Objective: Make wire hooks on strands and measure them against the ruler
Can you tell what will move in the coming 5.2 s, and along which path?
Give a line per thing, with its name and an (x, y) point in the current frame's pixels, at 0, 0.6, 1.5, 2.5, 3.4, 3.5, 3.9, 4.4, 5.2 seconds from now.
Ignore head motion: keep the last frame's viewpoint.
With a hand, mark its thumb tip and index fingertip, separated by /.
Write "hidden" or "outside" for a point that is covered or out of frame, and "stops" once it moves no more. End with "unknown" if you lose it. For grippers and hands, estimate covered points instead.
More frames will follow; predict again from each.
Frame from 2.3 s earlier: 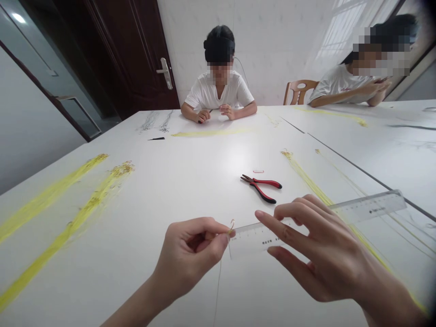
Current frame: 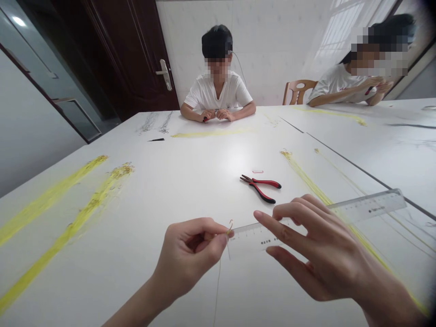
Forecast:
clear plastic ruler: (317, 221) (317, 220) (318, 220) (318, 221) (323, 224) (320, 224) (303, 229) (319, 223) (316, 223)

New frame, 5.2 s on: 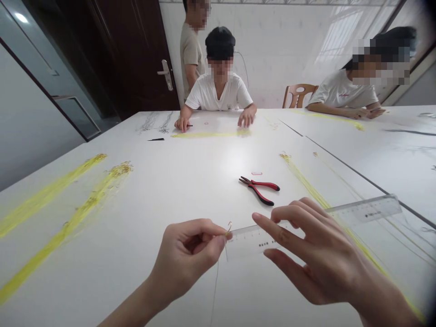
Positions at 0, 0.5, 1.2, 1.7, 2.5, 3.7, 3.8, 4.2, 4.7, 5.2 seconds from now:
left hand: (222, 237)/(227, 249) (224, 238)/(227, 249) (221, 242)/(221, 254) (220, 242)/(216, 257) (221, 240)/(224, 251) (221, 242)/(224, 252) (221, 241)/(224, 253) (221, 241)/(223, 252) (221, 241)/(222, 254) (222, 240)/(221, 251)
right hand: (275, 247)/(256, 219) (274, 246)/(256, 220) (272, 257)/(253, 229) (274, 250)/(256, 221) stops

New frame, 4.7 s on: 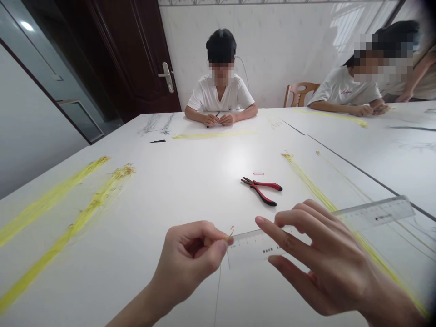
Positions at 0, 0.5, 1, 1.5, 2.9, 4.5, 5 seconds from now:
clear plastic ruler: (321, 230) (320, 230) (322, 230) (322, 230) (321, 230) (313, 234) (314, 230)
right hand: (277, 252)/(258, 224) (278, 252)/(258, 225) (277, 249)/(260, 223) (276, 252)/(259, 222) (279, 253)/(260, 224) (274, 257)/(259, 221) (256, 259)/(255, 218)

